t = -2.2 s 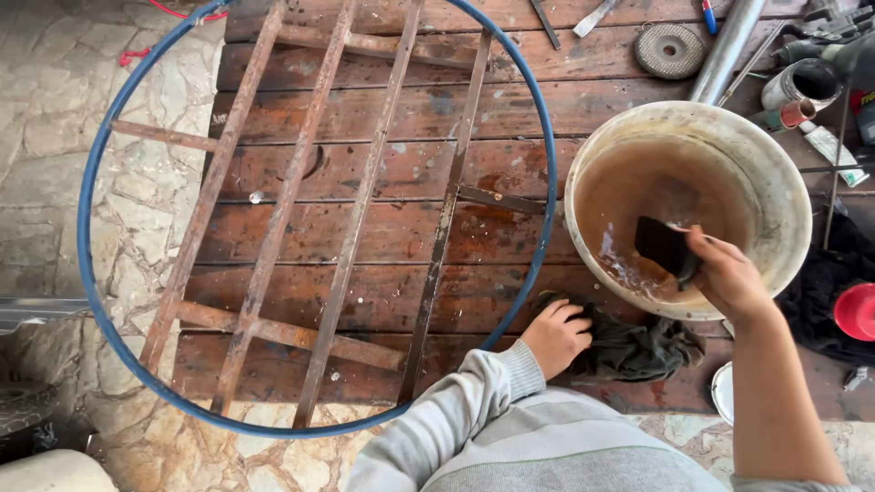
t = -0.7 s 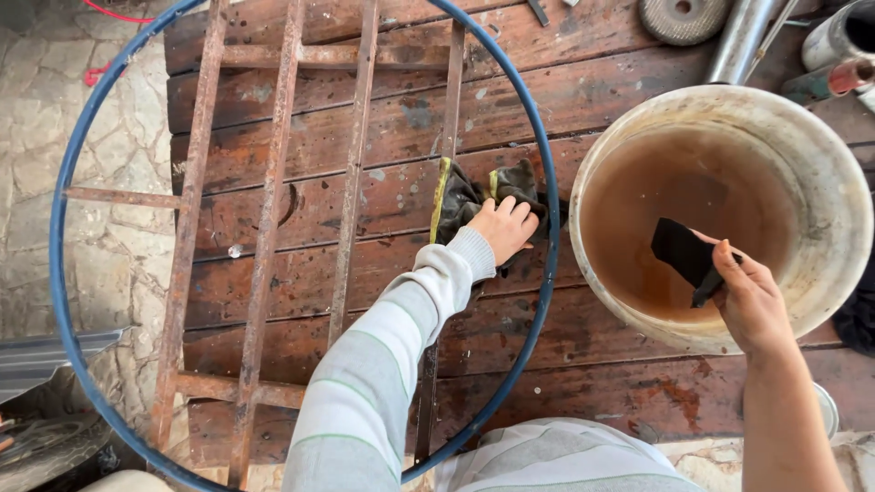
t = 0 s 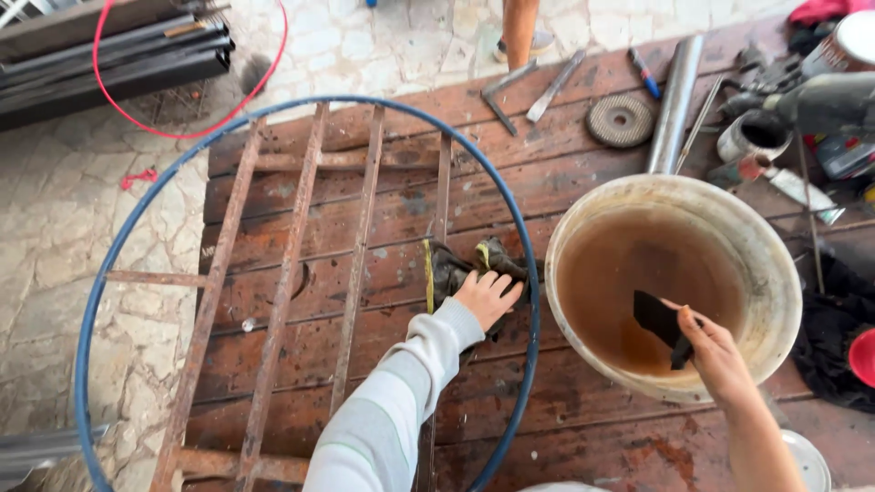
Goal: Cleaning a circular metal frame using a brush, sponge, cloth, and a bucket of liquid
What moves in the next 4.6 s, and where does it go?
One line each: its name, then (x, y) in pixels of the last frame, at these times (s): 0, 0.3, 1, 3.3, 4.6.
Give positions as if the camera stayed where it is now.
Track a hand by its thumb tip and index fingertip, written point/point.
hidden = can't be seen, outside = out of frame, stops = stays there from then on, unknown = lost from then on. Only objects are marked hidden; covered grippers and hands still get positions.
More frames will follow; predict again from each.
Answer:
dark grey cloth with yellow trim: (472, 277) (477, 279) (483, 297) outside outside
black piece of sandpaper: (662, 325) (661, 319) (666, 319) (468, 315) (516, 311)
left hand: (509, 305)/(519, 283) (508, 296)/(489, 278) (513, 283)/(500, 273) outside outside
right hand: (682, 309)/(660, 301) (681, 304)/(655, 295) (695, 304)/(666, 294) (461, 311)/(478, 319) (500, 298)/(486, 294)

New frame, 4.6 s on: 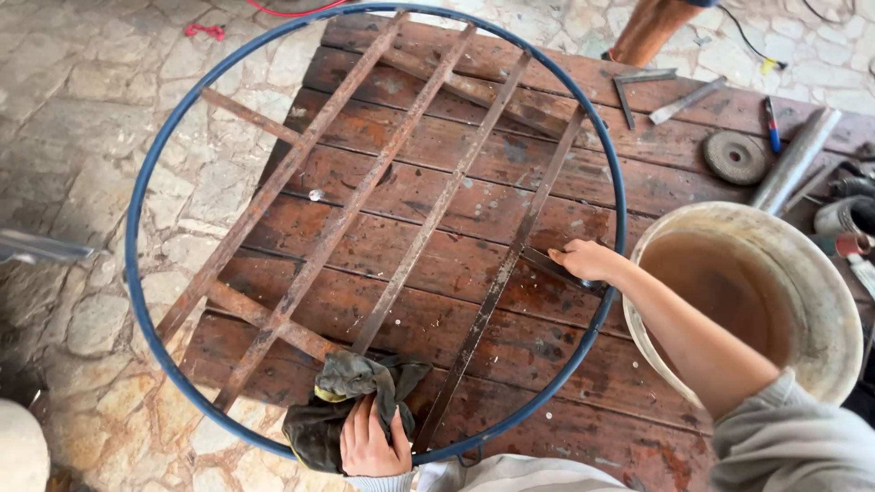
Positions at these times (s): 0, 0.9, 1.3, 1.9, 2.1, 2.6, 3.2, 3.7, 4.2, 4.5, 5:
dark grey cloth with yellow trim: (353, 403) (348, 412) (347, 410) (350, 407) (349, 408) (350, 400) (350, 397) (351, 399) (351, 402) (346, 399) (335, 392)
black piece of sandpaper: (574, 272) (584, 279) (586, 274) (563, 269) (542, 263) (534, 254) (535, 254) (536, 257) (542, 251) (531, 244) (551, 255)
left hand: (397, 410)/(376, 396) (392, 416)/(373, 399) (390, 413)/(373, 394) (395, 416)/(375, 397) (392, 417)/(376, 396) (393, 409)/(377, 391) (393, 407)/(376, 390) (392, 410)/(376, 392) (393, 412)/(376, 394) (390, 408)/(373, 390) (334, 407)/(327, 393)
right hand: (567, 254)/(549, 248) (561, 257)/(574, 281) (563, 250)/(576, 255) (532, 241)/(551, 246) (522, 239)/(533, 244) (528, 271)/(546, 240) (521, 281)/(541, 248) (519, 285)/(532, 253) (511, 263)/(535, 235) (516, 263)/(531, 231) (528, 277)/(550, 252)

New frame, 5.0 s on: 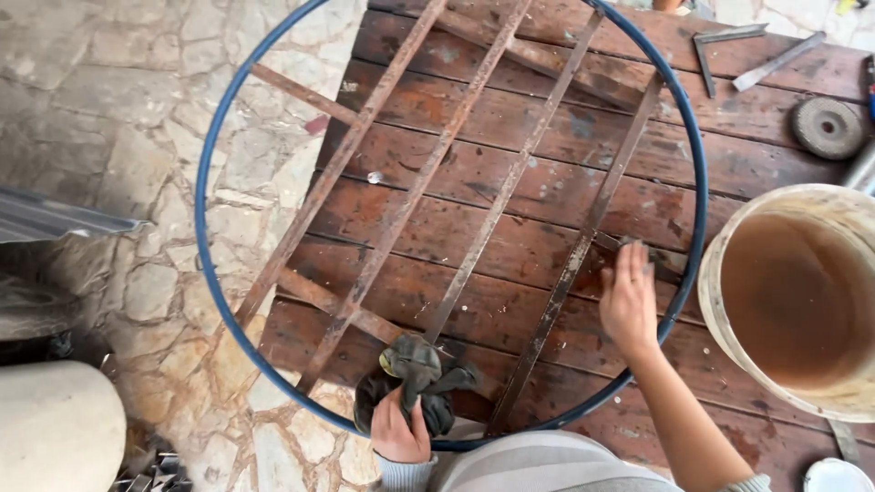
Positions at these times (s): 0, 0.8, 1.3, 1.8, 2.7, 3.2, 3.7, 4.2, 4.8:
dark grey cloth with yellow trim: (413, 385) (415, 373) (427, 362) (427, 365) stops
black piece of sandpaper: (630, 247) (616, 234) (650, 252) (614, 231) (615, 234) (658, 256) (620, 235) (639, 245) (648, 246)
left hand: (415, 401)/(404, 386) (433, 377)/(427, 368) (448, 373)/(439, 364) (448, 376)/(438, 367) (449, 374)/(440, 363) (451, 371)/(439, 358) (454, 372)/(442, 364) stops
right hand: (605, 271)/(627, 244) (580, 243)/(604, 223) (610, 262)/(645, 245) (577, 249)/(601, 225) (583, 252)/(610, 228) (616, 263)/(648, 251) (585, 252)/(606, 229) (608, 275)/(626, 243) (616, 259)/(640, 238)

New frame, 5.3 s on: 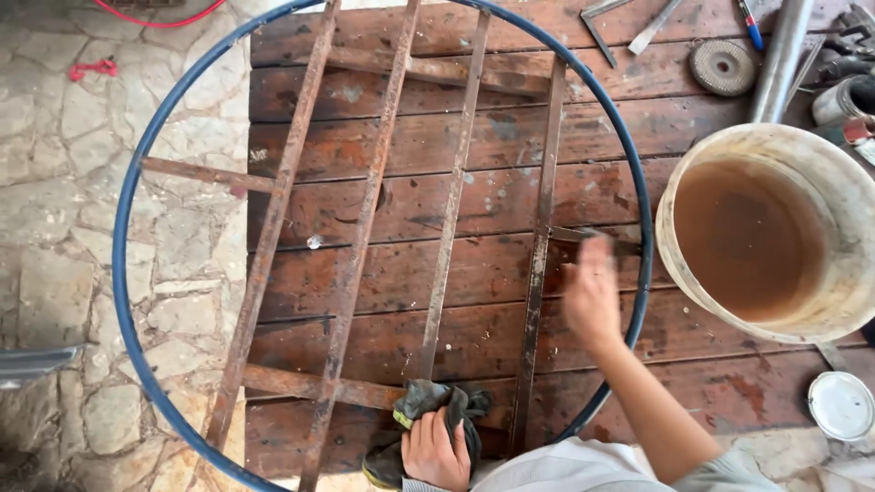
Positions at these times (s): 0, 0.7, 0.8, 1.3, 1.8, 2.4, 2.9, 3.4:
black piece of sandpaper: (596, 243) (608, 240) (569, 233) (616, 241) (576, 241) (592, 242) (560, 230) (572, 241)
right hand: (572, 268)/(589, 238) (575, 259)/(597, 234) (542, 260)/(557, 232) (582, 260)/(605, 236) (565, 275)/(568, 238) (578, 275)/(585, 238) (532, 257)/(548, 228) (551, 271)/(560, 239)

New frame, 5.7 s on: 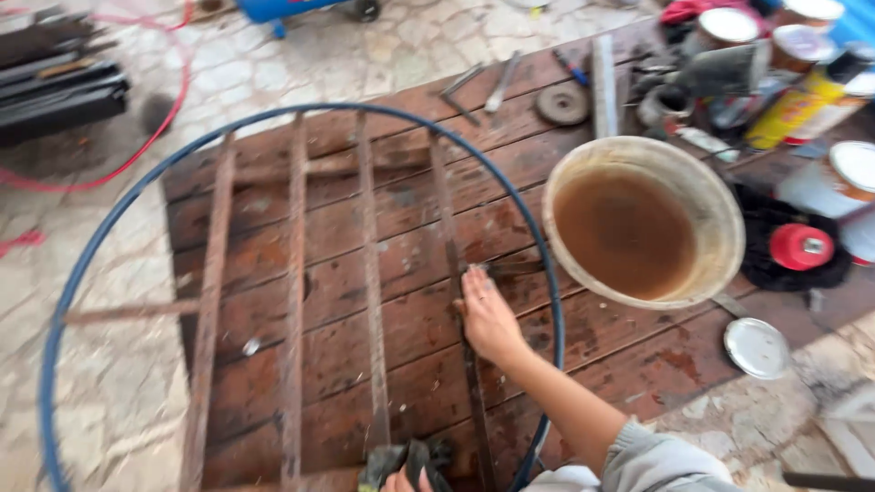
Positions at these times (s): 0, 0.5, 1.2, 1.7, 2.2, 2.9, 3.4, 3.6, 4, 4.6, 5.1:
dark grey cloth with yellow trim: (407, 465) (397, 477) (410, 329) (497, 279) (502, 282) (415, 488) outside outside outside outside outside
black piece of sandpaper: (476, 272) (515, 267) (606, 236) (705, 224) (679, 235) (648, 248) (598, 190) (517, 253) (503, 288) (503, 266) (520, 254)
left hand: (422, 462)/(416, 458) (415, 466)/(405, 467) (414, 328)/(397, 329) (547, 285)/(533, 271) (542, 293)/(532, 278) outside outside outside outside outside outside
right hand: (478, 300)/(474, 274) (498, 296)/(501, 266) (629, 225)/(617, 228) (733, 213)/(713, 215) (687, 214)/(679, 198) (662, 222)/(642, 238) (625, 204)/(613, 205) (571, 261)/(522, 261) (527, 290)/(503, 283) (546, 263)/(513, 288) (555, 252)/(541, 265)

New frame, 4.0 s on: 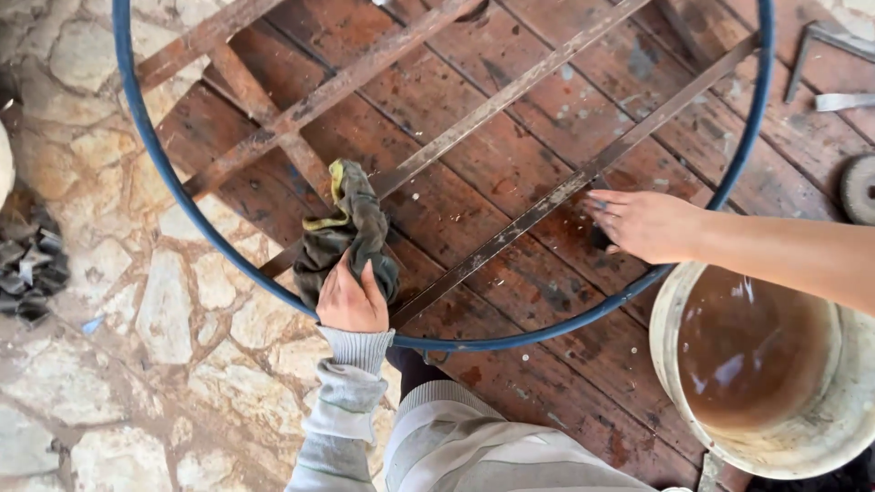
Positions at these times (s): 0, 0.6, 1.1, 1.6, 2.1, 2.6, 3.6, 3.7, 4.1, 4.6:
black piece of sandpaper: (599, 225) (625, 213) (648, 226) (644, 212) (642, 177) (649, 214) (669, 222) (679, 220) (662, 215) (666, 225)
right hand: (613, 252)/(605, 223) (656, 258)/(604, 237) (676, 261)/(647, 254) (678, 263)/(635, 250) (685, 246)/(640, 230) (687, 246)/(637, 234) (691, 269)/(658, 264) (697, 267)/(663, 260) (694, 256)/(640, 247) (688, 260)/(647, 256)

